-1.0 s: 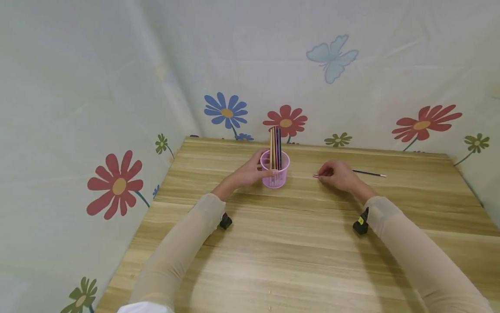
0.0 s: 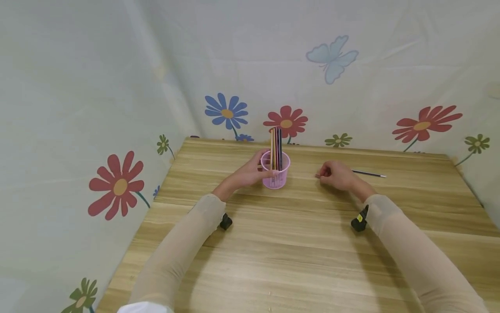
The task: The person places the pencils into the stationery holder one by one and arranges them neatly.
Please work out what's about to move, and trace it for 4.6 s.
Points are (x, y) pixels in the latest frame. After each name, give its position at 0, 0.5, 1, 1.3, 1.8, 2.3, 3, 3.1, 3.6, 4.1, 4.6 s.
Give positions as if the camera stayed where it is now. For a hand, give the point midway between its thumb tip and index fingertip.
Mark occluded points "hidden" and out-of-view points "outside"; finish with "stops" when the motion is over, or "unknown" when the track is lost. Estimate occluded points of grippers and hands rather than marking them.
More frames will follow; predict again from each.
red striped pencil: (320, 177) (342, 179) (321, 152) (302, 138) (289, 132) (287, 142) (282, 154) stops
right hand: (314, 177) (316, 161) (307, 132) (296, 117) (289, 110) (285, 122) (278, 133) (278, 133) (278, 139) (290, 145) (312, 155)

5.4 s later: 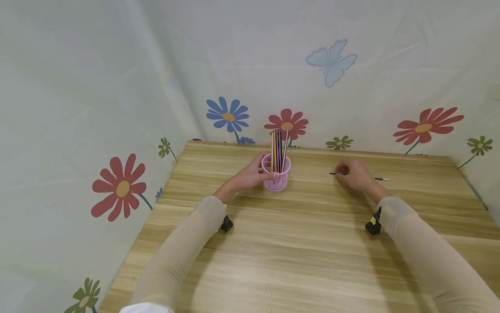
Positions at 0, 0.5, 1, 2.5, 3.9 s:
dark blue pencil: (359, 177) (357, 180) (334, 176) (301, 146) (277, 155)
right hand: (329, 172) (329, 175) (329, 177) (297, 126) (279, 137)

